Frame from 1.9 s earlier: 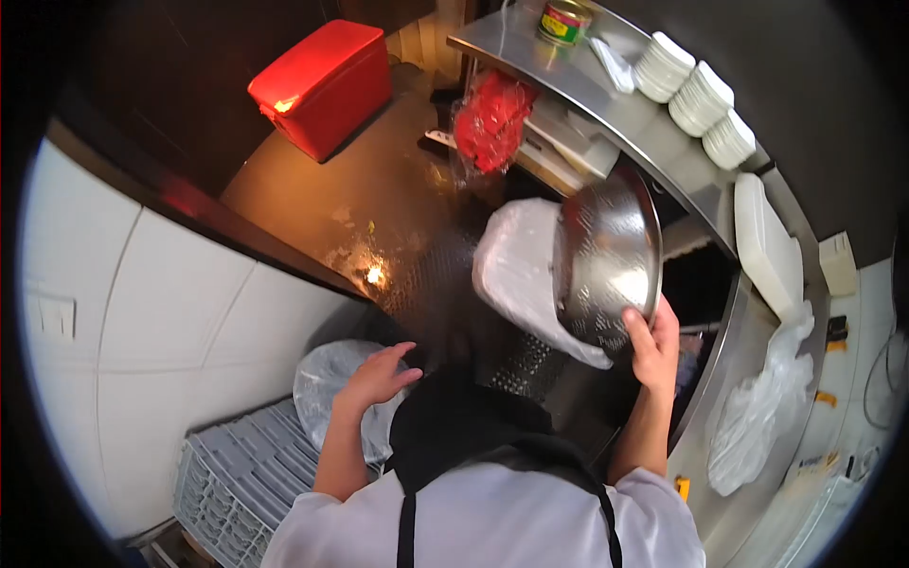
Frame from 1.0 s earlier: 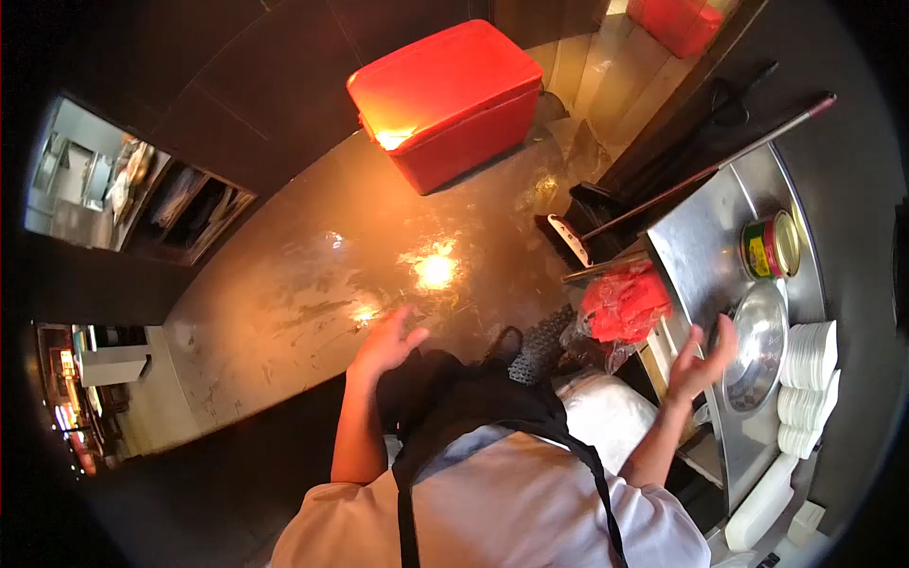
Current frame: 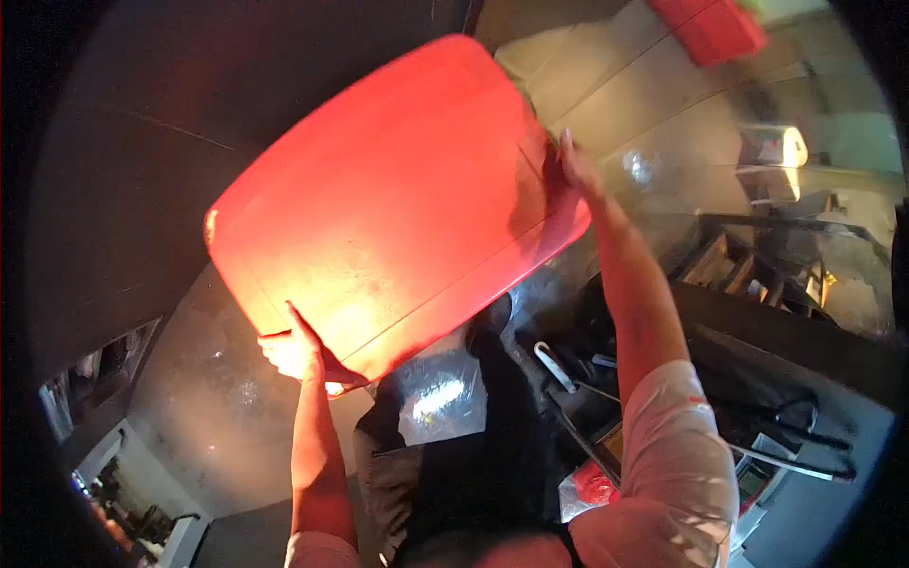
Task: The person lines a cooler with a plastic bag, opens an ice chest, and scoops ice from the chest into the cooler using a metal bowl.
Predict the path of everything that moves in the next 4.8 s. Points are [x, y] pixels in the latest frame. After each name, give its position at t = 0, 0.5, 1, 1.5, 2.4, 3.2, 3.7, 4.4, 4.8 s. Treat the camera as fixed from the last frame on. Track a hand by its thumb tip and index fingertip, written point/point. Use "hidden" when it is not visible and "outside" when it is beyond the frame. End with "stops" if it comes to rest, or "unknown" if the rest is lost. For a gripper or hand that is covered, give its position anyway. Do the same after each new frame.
red ice chest with hinged lid: [398, 220] [400, 233] [401, 249] [413, 281] [409, 285] [393, 288] [405, 282] [411, 273] [419, 269]
left hand: [290, 304]/[265, 340] [288, 302]/[270, 333] [277, 301]/[240, 317] [256, 330]/[254, 345] [252, 327]/[256, 334] [102, 114]/[121, 70] outside [144, 6]/outside unknown
right hand: [562, 135]/[555, 147] [512, 111]/[501, 116] [556, 212]/[543, 210] [552, 318]/[538, 313] [568, 385]/[538, 370] [812, 244]/[757, 240] [668, 294]/[649, 285] [516, 400]/[503, 375] [526, 384]/[513, 362]

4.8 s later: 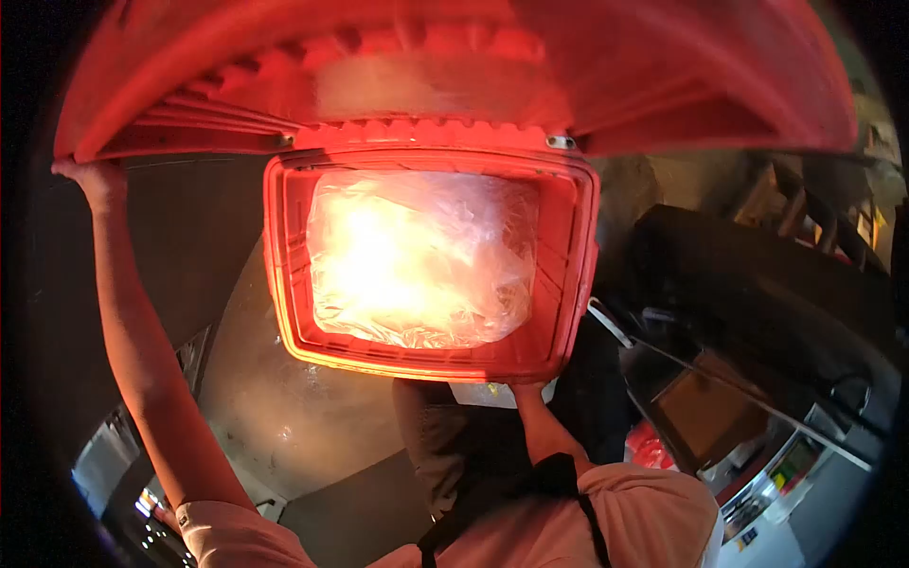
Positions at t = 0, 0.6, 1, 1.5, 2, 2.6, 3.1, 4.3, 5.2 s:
red ice chest with hinged lid: [430, 241] [408, 212] [389, 188] [405, 184] stops
cooler lined with white plastic: [614, 514] [614, 514] [614, 514] [614, 514] [614, 514] [614, 514] [599, 488] [519, 474] [472, 414]
right hand: [561, 351]/[545, 328] [577, 294]/[556, 278] [654, 261]/[655, 263] [571, 446]/[571, 441] [533, 514]/[522, 514] [574, 513]/[564, 506] [559, 496]/[567, 479] [459, 469]/[471, 453] [368, 360]/[362, 352]

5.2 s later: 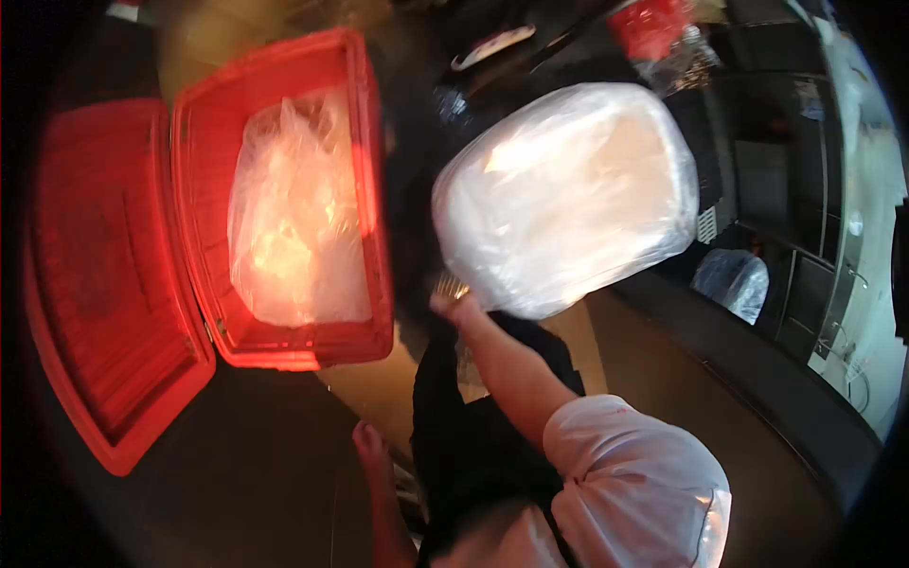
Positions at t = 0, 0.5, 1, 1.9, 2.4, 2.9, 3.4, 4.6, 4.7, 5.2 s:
perforated metal bowl: hidden hidden outside [436, 141] [423, 129] [384, 106] [290, 149] [303, 156] [300, 177] [309, 203]
clear plastic ice bag: [298, 213] [298, 213] [289, 221] [274, 235] [261, 243] [255, 226] [256, 222] [236, 274] [243, 278] [248, 259]
left hand: [370, 429]/[364, 422] [753, 8]/outside unknown
right hand: [458, 280]/[447, 284] [805, 108]/[767, 81] unknown

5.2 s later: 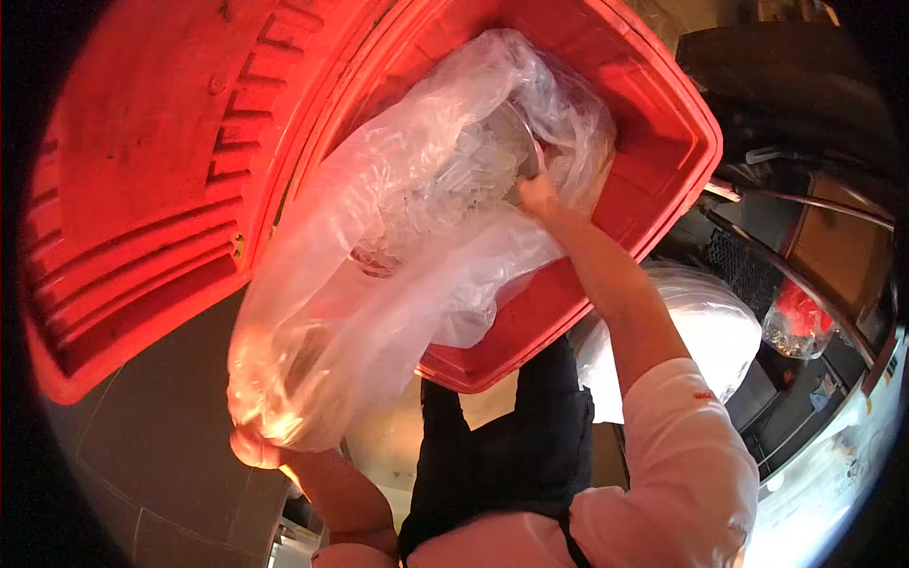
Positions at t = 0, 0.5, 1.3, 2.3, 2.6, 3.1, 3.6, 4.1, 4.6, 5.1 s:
perforated metal bowl: [476, 170] [518, 136] [459, 176] [443, 201] [444, 232] [439, 234] [458, 219] [481, 230] [486, 253] [619, 391]
clear plastic ice bag: [419, 234] [455, 212] stops
left hand: [244, 408]/[284, 337] [516, 141]/[518, 124] [435, 148]/[451, 148] [417, 155]/[410, 156] [436, 167]/[418, 169] [390, 174]/[398, 174] [420, 129]/[432, 128] [488, 122]/[491, 117] [538, 141]/[540, 142] [741, 348]/[720, 329]
right hand: [524, 163]/[534, 129] [518, 152]/[526, 120] [490, 180]/[485, 159] [497, 212]/[500, 210] [511, 252]/[515, 249] [499, 260]/[508, 260] [515, 262]/[509, 263] [513, 285]/[504, 273] [504, 312]/[496, 293] [599, 418]/[587, 398]

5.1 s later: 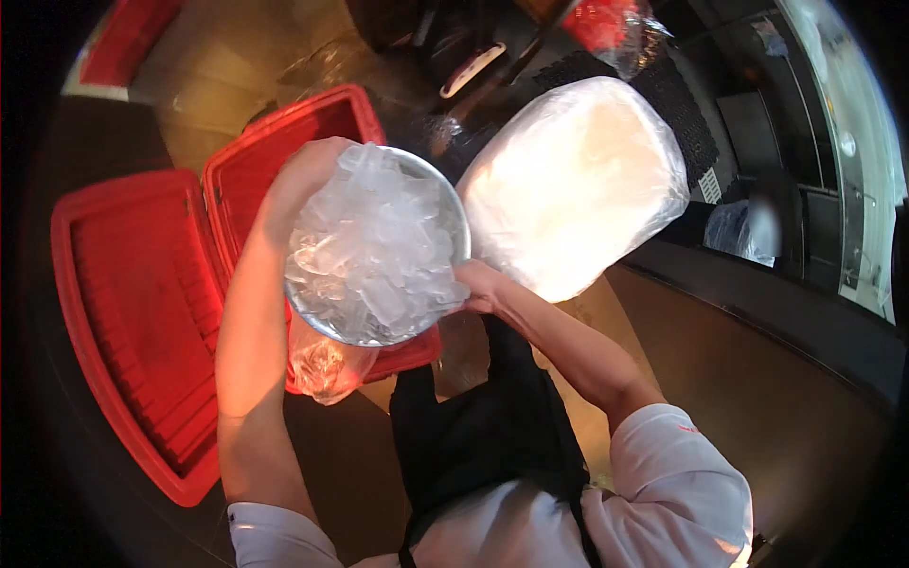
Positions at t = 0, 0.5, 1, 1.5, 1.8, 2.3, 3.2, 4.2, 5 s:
perforated metal bowl: [376, 246] [634, 177] [609, 168] [645, 167] [656, 177] [642, 204] [678, 212] [666, 164] [286, 274]
cooler lined with white plastic: [572, 187] [572, 187] [587, 179] [597, 170] [575, 177] [588, 178] [576, 196] [554, 205] [576, 189]
clear plastic ice bag: [330, 355] [330, 355] [330, 355] [330, 355] [330, 355] [330, 355] [330, 355] [330, 355] [357, 283]
left hand: [362, 145]/[369, 153] [611, 94]/[594, 81] [528, 147]/[526, 136] [572, 224]/[582, 200] [535, 258]/[533, 260] [538, 272]/[543, 269] [549, 207]/[524, 176] [575, 275]/[563, 242] [334, 337]/[329, 330]
right hand: [436, 273]/[428, 272] [676, 215]/[665, 208] [620, 204]/[636, 190] [656, 215]/[677, 197] [660, 222]/[657, 219] [669, 236]/[665, 235] [703, 248]/[703, 244] [697, 217]/[702, 205] [315, 271]/[298, 250]

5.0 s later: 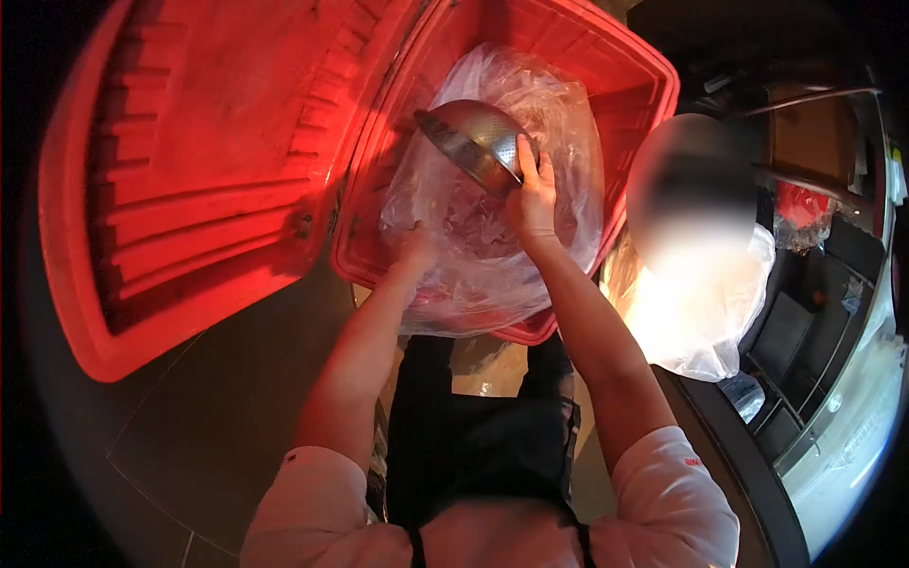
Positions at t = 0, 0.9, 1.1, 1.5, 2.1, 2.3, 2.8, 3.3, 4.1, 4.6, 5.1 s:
perforated metal bowl: [477, 145] [461, 191] [502, 169] [535, 130] [491, 106] [498, 122] [488, 119] [483, 181] [478, 198] [488, 207] [490, 205]
clear plastic ice bag: [490, 206] [468, 208] [464, 216] [458, 212] [479, 200] stops
left hand: [431, 243]/[424, 228] [333, 183]/[373, 177] [326, 184]/[383, 206] [358, 148]/[426, 101] [553, 172]/[548, 154] [476, 131]/[478, 87] [463, 130]/[475, 98] [477, 174]/[466, 156] [469, 166]/[459, 168] [452, 177]/[451, 174] [458, 168]/[453, 176]
right hand: [515, 173]/[526, 138] [498, 201]/[495, 164] [527, 161]/[550, 129] [553, 145]/[559, 110] [509, 123]/[488, 96] [525, 139]/[496, 119] [509, 136]/[496, 98] [503, 181]/[497, 161] [508, 190]/[511, 194] [521, 193]/[519, 187] [533, 201]/[539, 199]

